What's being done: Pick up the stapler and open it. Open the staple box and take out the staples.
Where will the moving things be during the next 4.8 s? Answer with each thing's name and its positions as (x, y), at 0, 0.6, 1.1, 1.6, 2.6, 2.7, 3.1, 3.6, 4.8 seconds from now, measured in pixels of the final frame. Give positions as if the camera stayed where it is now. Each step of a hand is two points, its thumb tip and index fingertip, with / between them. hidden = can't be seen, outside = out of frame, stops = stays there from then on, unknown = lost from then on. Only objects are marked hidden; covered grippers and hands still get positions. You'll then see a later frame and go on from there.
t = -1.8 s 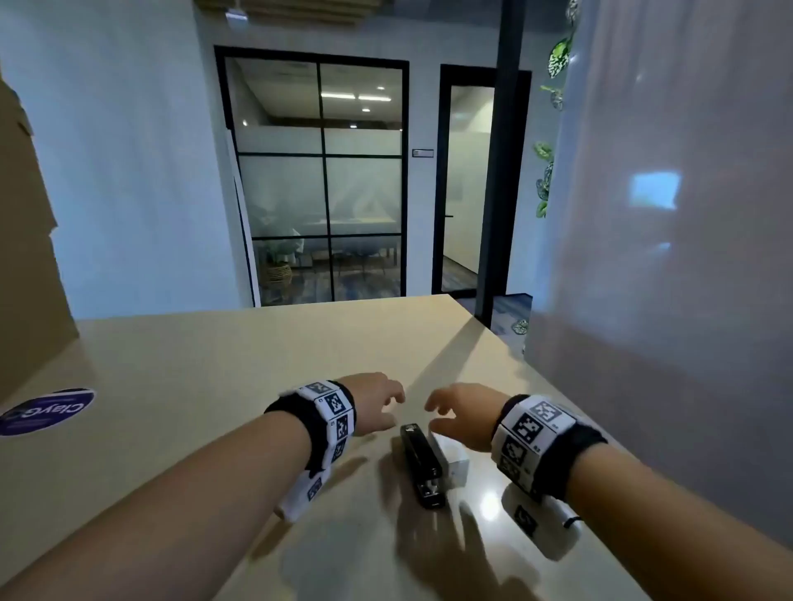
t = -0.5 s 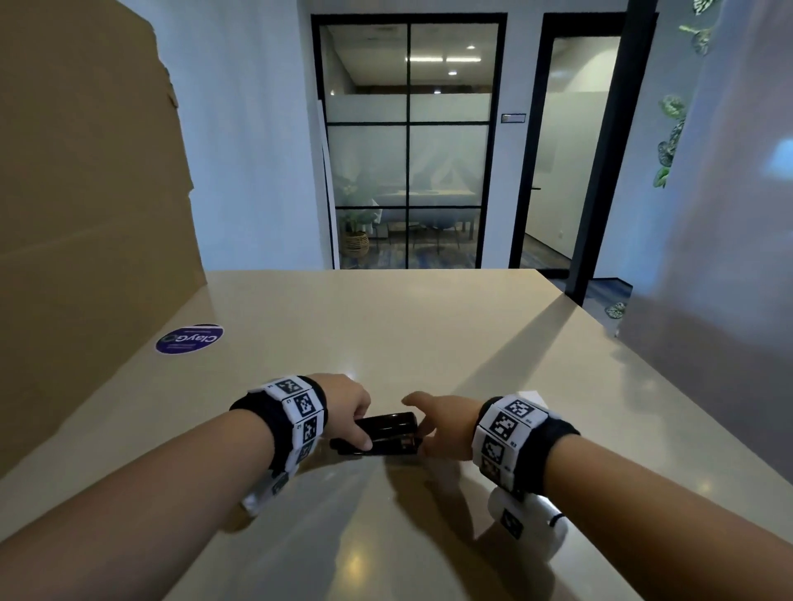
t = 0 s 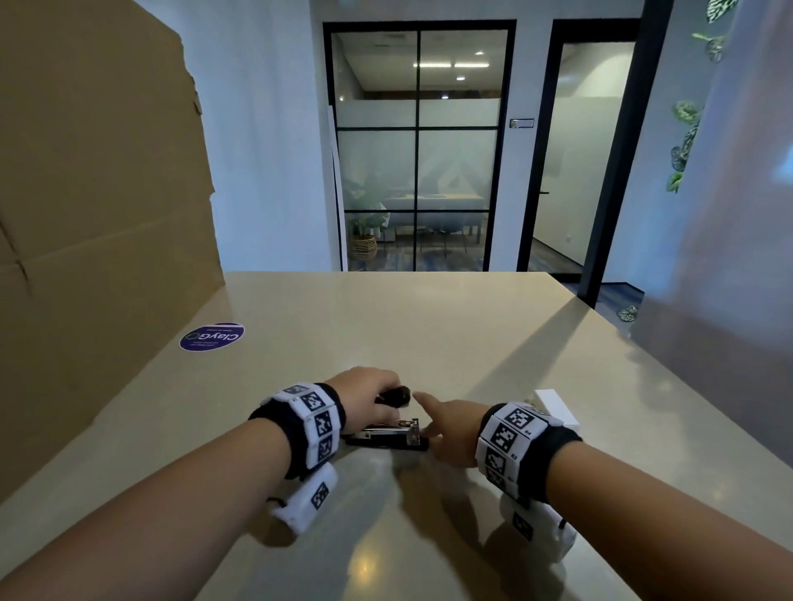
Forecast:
black stapler: (387, 427) (366, 431) (357, 437) (362, 440) (385, 433) stops
small white staple box: (554, 408) (554, 408) (554, 408) (554, 408) (504, 402) (477, 400) (424, 388) (414, 390) (403, 390)
left hand: (401, 412)/(397, 398) (332, 396)/(334, 386) (295, 439)/(292, 430) (299, 451)/(299, 438) (401, 392)/(389, 383) (404, 387)/(394, 379) (413, 397)/(413, 373) (411, 397)/(406, 382) (407, 398)/(397, 382)
right hand: (432, 442)/(411, 389) (433, 446)/(427, 425) (446, 444)/(431, 422) (441, 444)/(427, 420) (506, 411)/(520, 407) (483, 405)/(493, 393) (423, 375)/(428, 361) (410, 380)/(412, 369) (422, 377)/(405, 367)

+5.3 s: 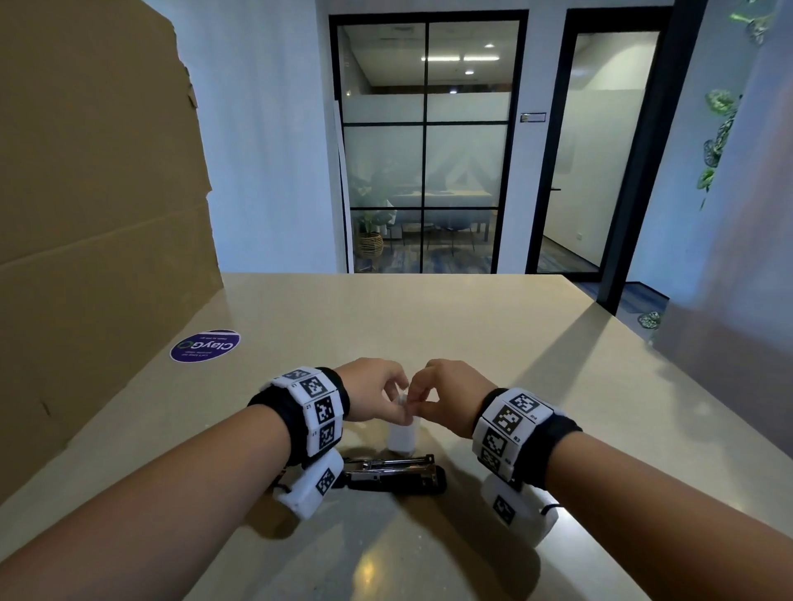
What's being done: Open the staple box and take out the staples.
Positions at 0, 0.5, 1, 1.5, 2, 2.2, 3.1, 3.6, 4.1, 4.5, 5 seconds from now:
left hand: (416, 419)/(409, 394) (405, 433)/(397, 407) (406, 436)/(396, 408) (410, 430)/(400, 406) (412, 432)/(405, 409) (414, 433)/(405, 410) (413, 435)/(400, 408) (412, 424)/(403, 400) (418, 403)/(403, 398) (413, 412)/(401, 399) (411, 425)/(404, 403)
right hand: (409, 406)/(409, 406) (410, 412)/(388, 413) (412, 414)/(392, 416) (406, 398)/(398, 404) (415, 407)/(407, 417) (418, 413)/(406, 422) (410, 387)/(416, 377) (427, 393)/(428, 393) (416, 404)/(419, 398) (415, 405)/(412, 396) (404, 403)/(410, 404)

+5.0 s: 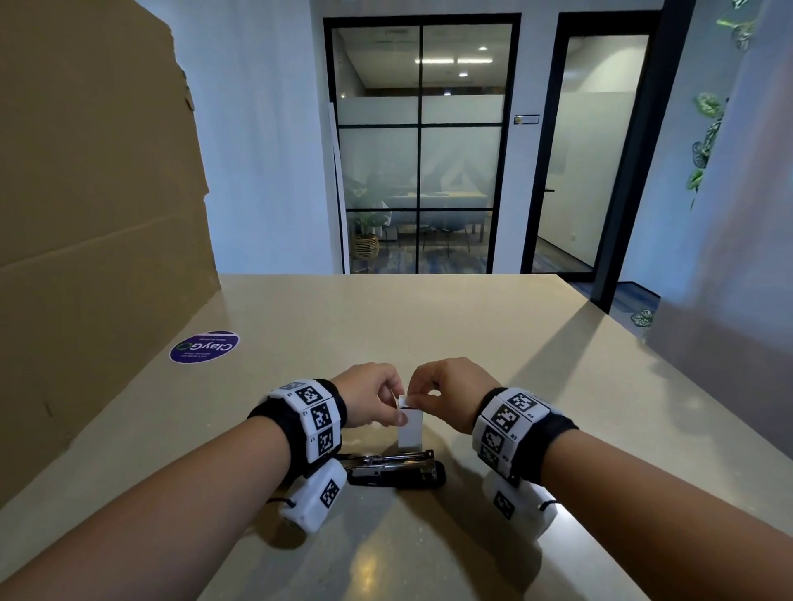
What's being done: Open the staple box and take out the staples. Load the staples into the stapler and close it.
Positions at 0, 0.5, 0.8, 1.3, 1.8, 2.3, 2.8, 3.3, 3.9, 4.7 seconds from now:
black stapler: (388, 471) (388, 471) (388, 471) (388, 471) (388, 471) (388, 471) (388, 471) (335, 505) (335, 498) (394, 493)
strip of staples: (392, 394) (391, 393) (391, 392) (385, 395) (371, 424) (357, 454) (373, 458) (383, 457) hidden hidden
left hand: (410, 421)/(404, 400) (409, 423)/(402, 397) (409, 423)/(401, 398) (406, 422)/(395, 402) (380, 430)/(374, 420) (357, 466)/(358, 449) (358, 474)/(361, 456) (354, 479)/(357, 456) (307, 423)/(308, 403) (391, 459)/(397, 443)
right hand: (404, 400)/(410, 401) (405, 398)/(409, 401) (406, 403)/(408, 407) (420, 434)/(421, 411) (418, 416)/(415, 409) (419, 414)/(402, 408) (395, 454)/(388, 449) (419, 465)/(417, 454) (424, 469)/(427, 452) (457, 482)/(438, 445)

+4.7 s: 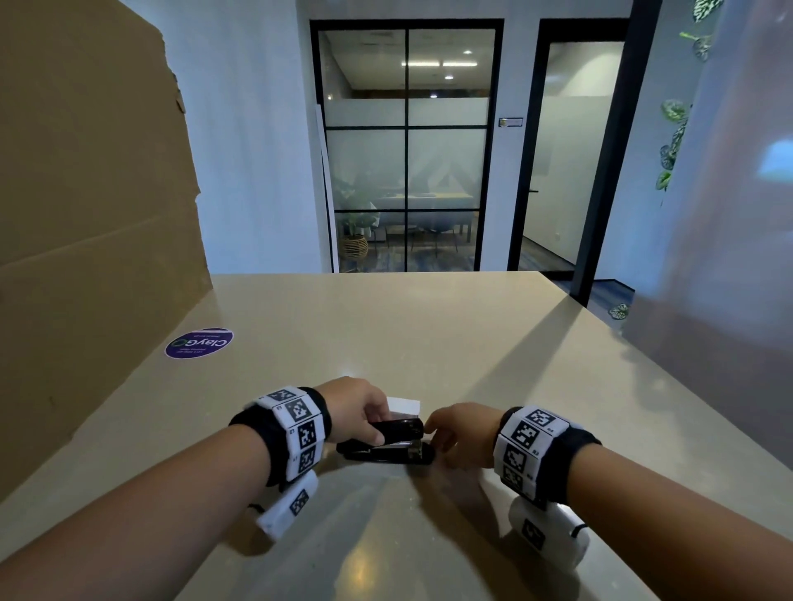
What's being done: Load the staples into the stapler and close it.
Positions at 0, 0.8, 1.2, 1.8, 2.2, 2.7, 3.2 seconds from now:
black stapler: (387, 441) (379, 445) (379, 445) (422, 435) (489, 424) (595, 415) (625, 417)
small white staple box: (401, 408) (397, 409) (386, 408) (409, 408) (434, 410) (539, 425) (587, 431)
left hand: (383, 438)/(389, 424) (377, 413)/(384, 409) (365, 392)/(385, 391) (397, 400)/(403, 402) (427, 396)/(424, 401) (521, 409)/(524, 417) (570, 424)/(574, 421)
right hand: (444, 457)/(426, 425) (420, 450)/(409, 419) (410, 437)/(381, 426) (456, 426)/(415, 418) (514, 426)/(483, 410) (595, 413)/(586, 405) (609, 416)/(613, 411)

